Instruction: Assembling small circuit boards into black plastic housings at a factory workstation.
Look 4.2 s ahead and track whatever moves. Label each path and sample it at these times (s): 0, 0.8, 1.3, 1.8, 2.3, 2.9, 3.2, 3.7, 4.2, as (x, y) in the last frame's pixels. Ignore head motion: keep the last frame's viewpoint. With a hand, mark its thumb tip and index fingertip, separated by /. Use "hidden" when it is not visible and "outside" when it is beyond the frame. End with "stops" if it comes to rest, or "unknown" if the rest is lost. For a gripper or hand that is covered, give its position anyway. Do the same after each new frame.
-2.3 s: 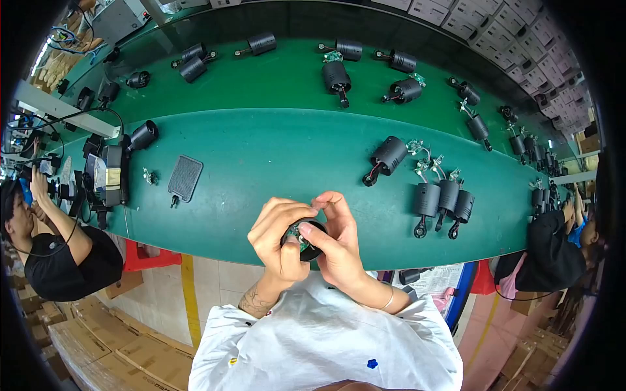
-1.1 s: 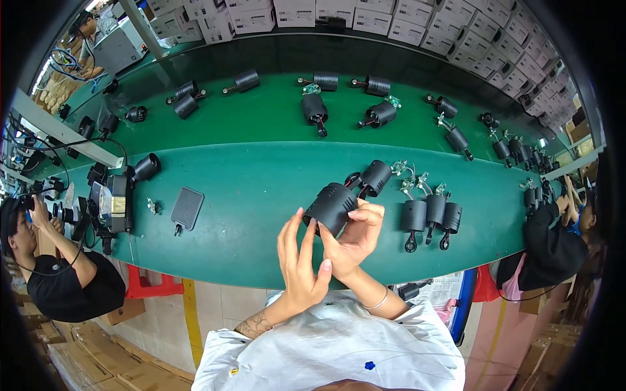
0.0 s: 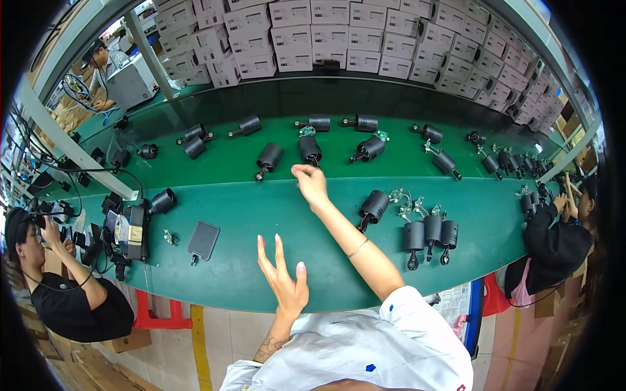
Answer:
black cylindrical housing with circuit board: (309, 149) (299, 232) (311, 274) (301, 261) (294, 256) (297, 256) (312, 278) (303, 276) (296, 269)
left hand: (301, 263)/(280, 236) (302, 241)/(304, 226) (337, 324)/(337, 281) (324, 319)/(327, 275) (301, 319)/(324, 279) (325, 304)/(319, 270) (322, 313)/(335, 284) (323, 324)/(335, 282) (304, 328)/(334, 291)
right hand: (291, 174)/(292, 169) (328, 265)/(327, 251) (353, 251)/(344, 241) (351, 264)/(343, 257) (338, 268)/(334, 258) (349, 253)/(358, 258) (344, 256)/(361, 262) (341, 271)/(337, 258) (346, 276)/(348, 262)

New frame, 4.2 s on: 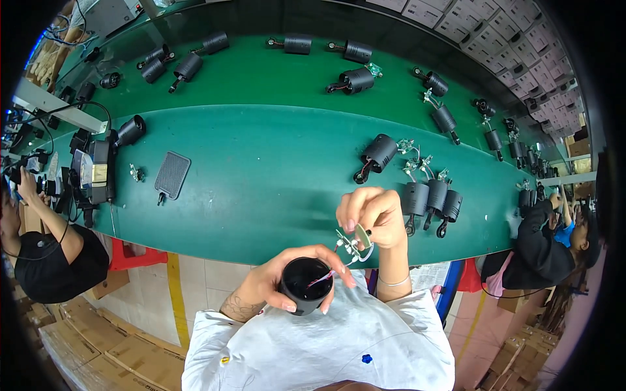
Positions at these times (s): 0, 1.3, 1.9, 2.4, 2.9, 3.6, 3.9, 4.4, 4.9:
black cylindrical housing with circuit board: (306, 282) (262, 240) (268, 235) (270, 227) (271, 224) (305, 207) (297, 209) (304, 202) (301, 196)
left hand: (296, 314)/(335, 269) (324, 238)/(302, 222) (319, 233)/(298, 218) (308, 232)/(291, 216) (306, 232)/(282, 220) (311, 235)/(270, 219) (311, 233)/(264, 214) (308, 232)/(264, 205) (306, 226)/(277, 200)
right hand: (353, 251)/(356, 233) (309, 251)/(305, 253) (309, 246)/(305, 245) (297, 244)/(297, 243) (288, 241)/(294, 216) (286, 252)/(280, 219) (287, 249)/(287, 218) (290, 250)/(297, 234) (286, 243)/(293, 237)

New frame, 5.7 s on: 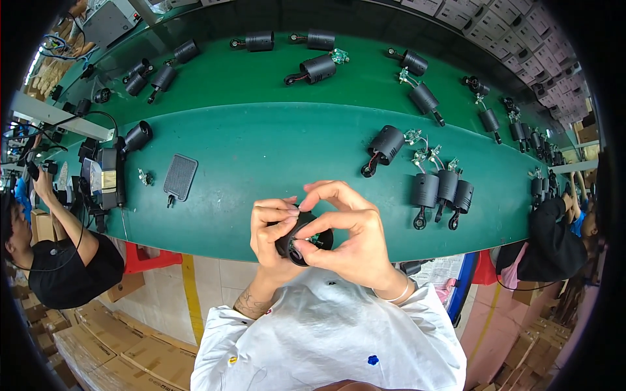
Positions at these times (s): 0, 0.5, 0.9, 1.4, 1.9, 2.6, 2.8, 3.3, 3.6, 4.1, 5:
black cylindrical housing with circuit board: (303, 238) (303, 231) (304, 233) (282, 197) (230, 36) stops
black cylindrical housing with circuit board: (318, 68) (318, 68) (318, 68) (318, 68) (310, 65) (290, 271) (311, 310) (311, 288) (317, 291) (292, 297) (260, 297)
left hand: (318, 229)/(296, 222) (318, 226)/(294, 222) (321, 228)/(296, 220) (304, 204)/(265, 178) (280, 203)/(241, 183) (314, 270)/(304, 214) (323, 303)/(326, 247) (325, 301)/(317, 236) (329, 297)/(318, 248) (325, 303)/(285, 244) (263, 300)/(314, 231)
right hand: (301, 250)/(298, 241) (296, 248)/(310, 208) (297, 253)/(312, 203) (285, 201)/(290, 169) (299, 77)/(324, 59) (339, 227)/(354, 169) (337, 210)/(337, 169) (350, 206)/(351, 207) (354, 210)/(376, 220) (323, 218)/(317, 217) (333, 223)/(341, 217)

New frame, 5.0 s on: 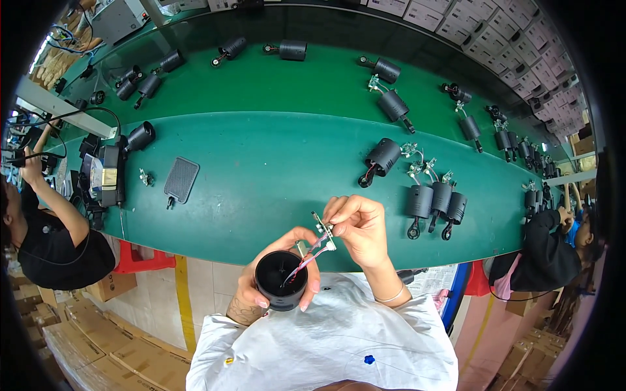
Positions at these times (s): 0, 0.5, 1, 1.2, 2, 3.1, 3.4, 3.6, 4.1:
black cylindrical housing with circuit board: (281, 280) (270, 284) (305, 277) (304, 272) (311, 255) (288, 246) (283, 251) (279, 252) (274, 254)
left hand: (259, 303)/(309, 237) (243, 304)/(299, 258) (308, 310)/(310, 238) (323, 295)/(303, 232) (328, 280)/(317, 235) (328, 249)/(305, 217) (324, 250)/(305, 222) (319, 249)/(301, 223) (313, 250)/(297, 225)
right hand: (328, 229)/(336, 224) (322, 245)/(332, 236) (324, 239)/(329, 234) (325, 238)/(332, 233) (345, 224)/(358, 224) (318, 254)/(314, 253) (308, 260)/(305, 261) (306, 261)/(302, 263) (299, 261)/(291, 264)

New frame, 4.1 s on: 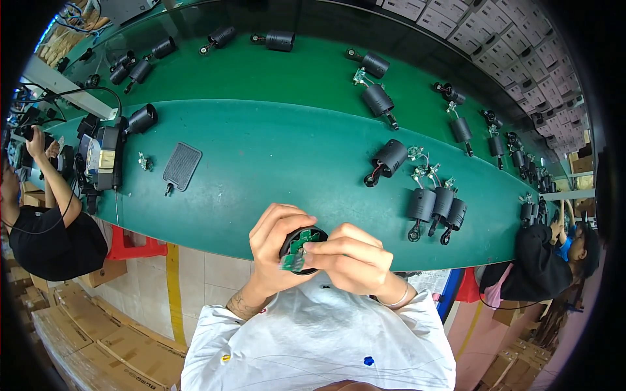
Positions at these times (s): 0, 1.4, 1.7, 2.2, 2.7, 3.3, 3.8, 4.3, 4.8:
left hand: (327, 246)/(315, 220) (316, 252)/(308, 223) (314, 254)/(306, 222) (323, 248)/(303, 207) (319, 240)/(289, 205) (325, 245)/(285, 191) (323, 244)/(291, 196) (324, 239)/(300, 215) (322, 237)/(307, 221)
right hand: (315, 257)/(308, 260) (306, 247)/(299, 251) (304, 250)/(301, 252) (305, 264)/(302, 255) (304, 259)/(293, 231) (300, 257)/(295, 230) (311, 249)/(318, 226) (312, 255)/(321, 241) (303, 256)/(307, 248)

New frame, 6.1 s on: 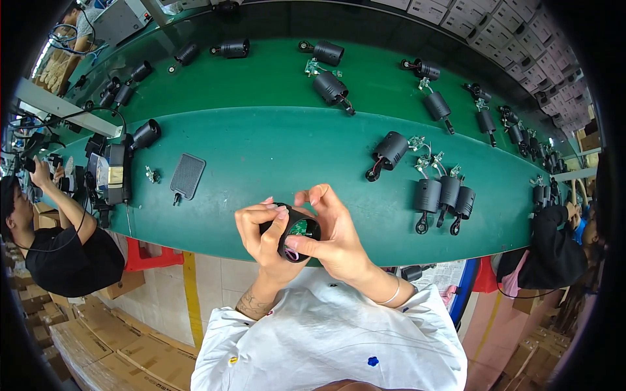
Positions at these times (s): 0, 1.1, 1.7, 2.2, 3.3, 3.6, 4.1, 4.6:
black cylindrical housing with circuit board: (292, 233) (302, 241) (303, 246) (297, 238) (194, 46) stops
black cylindrical housing with circuit board: (331, 88) (331, 88) (331, 88) (331, 88) (309, 84) (296, 117) (311, 269) (310, 277)
left hand: (304, 221)/(291, 212) (321, 240)/(282, 190) (317, 255)/(291, 187) (311, 250)/(278, 173) (149, 383)/(142, 379) (273, 178)/(272, 155) (326, 294)/(339, 242) (326, 313)/(346, 262)
right hand: (289, 249)/(310, 206) (302, 255)/(293, 213) (294, 264)/(288, 229) (303, 248)/(284, 209) (322, 112)/(320, 104) (320, 145)/(312, 137) (364, 196)/(367, 175) (349, 215)/(347, 197)

